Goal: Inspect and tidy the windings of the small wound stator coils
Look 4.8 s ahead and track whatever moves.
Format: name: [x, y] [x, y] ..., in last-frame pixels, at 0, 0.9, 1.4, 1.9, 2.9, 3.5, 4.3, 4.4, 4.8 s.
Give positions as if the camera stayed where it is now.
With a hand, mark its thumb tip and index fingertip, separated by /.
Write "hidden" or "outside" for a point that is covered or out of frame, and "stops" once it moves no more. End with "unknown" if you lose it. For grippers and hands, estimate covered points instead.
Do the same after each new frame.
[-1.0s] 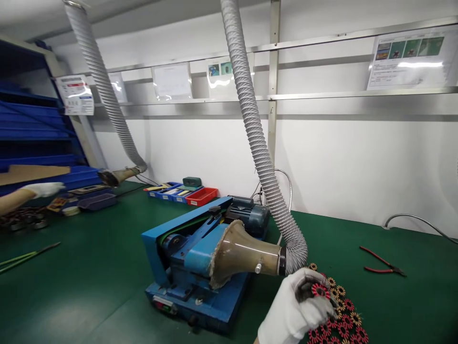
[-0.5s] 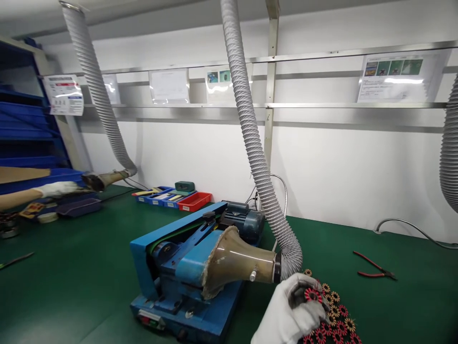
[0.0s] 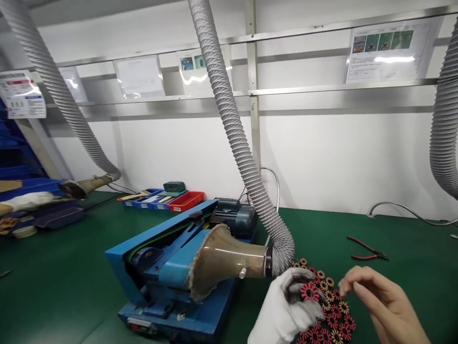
small red wound stator coil: [310, 292] [300, 276] stops
left hand: [318, 293]/[309, 279] [314, 279]/[303, 264] [310, 286]/[304, 270] [311, 284]/[303, 271] stops
right hand: [352, 277]/[351, 289] [343, 269]/[357, 294] [348, 281]/[353, 307] [329, 286]/[348, 309] [332, 287]/[351, 312] [340, 282]/[356, 306] [330, 282]/[353, 313] [329, 283]/[352, 314] [330, 289]/[354, 322]

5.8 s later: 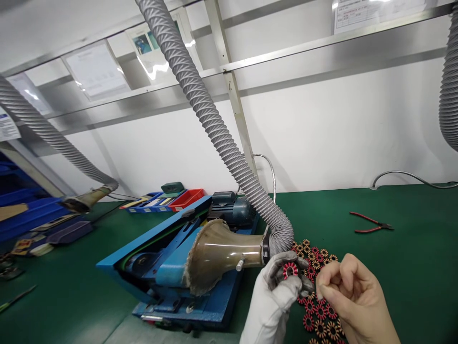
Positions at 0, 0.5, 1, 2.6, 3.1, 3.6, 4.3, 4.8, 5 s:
small red wound stator coil: [291, 271] [289, 272] [291, 271] [318, 299] [312, 295] [313, 296] [316, 289] stops
left hand: [301, 275]/[295, 259] [298, 276]/[294, 259] [297, 274]/[296, 258] [335, 317]/[322, 292] [329, 313]/[317, 296] [350, 337]/[319, 294] [308, 288]/[319, 284] stops
right hand: [320, 283]/[347, 296] [321, 279]/[344, 298] [325, 277]/[346, 281] [318, 289]/[313, 302] [326, 283]/[325, 301] unknown

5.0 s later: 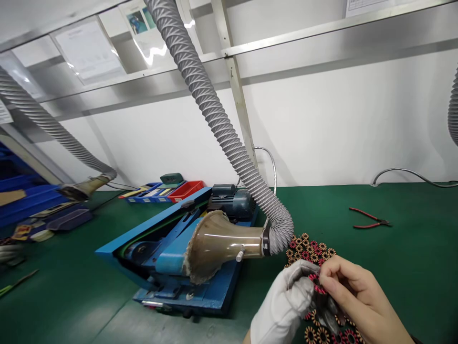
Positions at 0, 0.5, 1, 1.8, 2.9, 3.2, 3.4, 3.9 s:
small red wound stator coil: [318, 284] [318, 284] [312, 279] [307, 280] [317, 289] [316, 281] stops
left hand: [309, 281]/[321, 277] [313, 281]/[321, 280] [310, 283]/[323, 265] [312, 287]/[317, 279] [335, 306]/[319, 283] [318, 281]/[316, 278] [308, 277]/[314, 274] [308, 279]/[315, 273]
right hand: [324, 271]/[324, 297] [321, 271]/[324, 298] [319, 268]/[318, 287] [328, 266]/[320, 270] [316, 280]/[322, 301] [319, 276]/[322, 300] [317, 274]/[320, 294] [324, 271]/[323, 292]

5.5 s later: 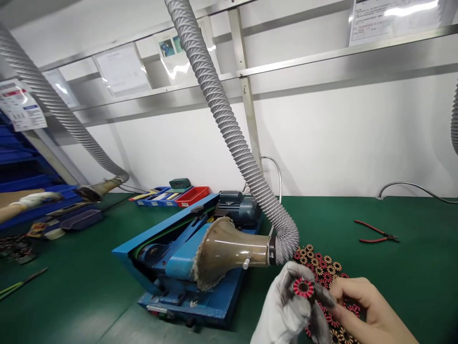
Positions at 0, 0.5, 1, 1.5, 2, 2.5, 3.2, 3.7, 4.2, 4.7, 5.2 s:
small red wound stator coil: [303, 288] [326, 306] [325, 293] [324, 291] [326, 292] [322, 294] [334, 307] [332, 307] [321, 305] [310, 310] [306, 305]
left hand: [309, 301]/[312, 284] [345, 331]/[327, 304] [325, 290]/[322, 286] [321, 285]/[322, 285] [320, 286]/[323, 287] [317, 298]/[330, 283] [343, 313]/[335, 304] [342, 307]/[337, 305] [334, 310]/[330, 314] [317, 301]/[324, 308] [310, 303]/[318, 305]

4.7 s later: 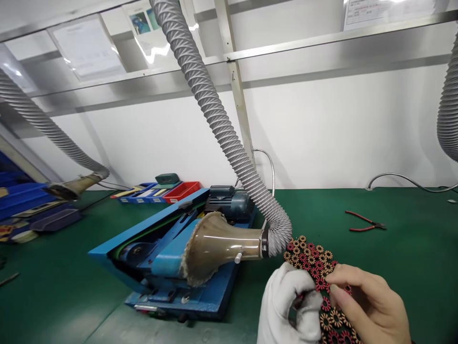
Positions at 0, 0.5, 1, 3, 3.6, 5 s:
small red wound stator coil: [301, 300] [298, 295] [300, 300] [316, 295] [309, 291] [311, 297]
right hand: [330, 281]/[328, 284] [319, 287]/[312, 289] [318, 286]/[316, 303] [321, 291]/[312, 295] [320, 286]/[320, 297] [323, 279]/[323, 299]

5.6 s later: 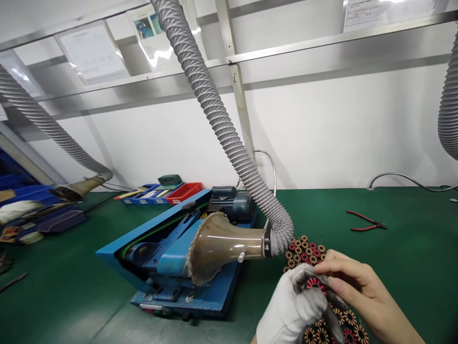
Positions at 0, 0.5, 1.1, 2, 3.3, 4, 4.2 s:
small red wound stator coil: [316, 287] [333, 307] [325, 300] [310, 298] [306, 313] [297, 307] [299, 308]
left hand: [330, 297]/[326, 285] [354, 319]/[336, 307] [364, 319]/[340, 299] [323, 300]/[322, 307] [304, 301]/[315, 310] [302, 301]/[317, 305] [303, 298]/[313, 305]
right hand: [325, 277]/[310, 276] [347, 255]/[345, 275] [321, 283]/[323, 301] [317, 290]/[319, 304] [329, 275]/[334, 306] [317, 294]/[312, 298] [317, 289]/[318, 301]

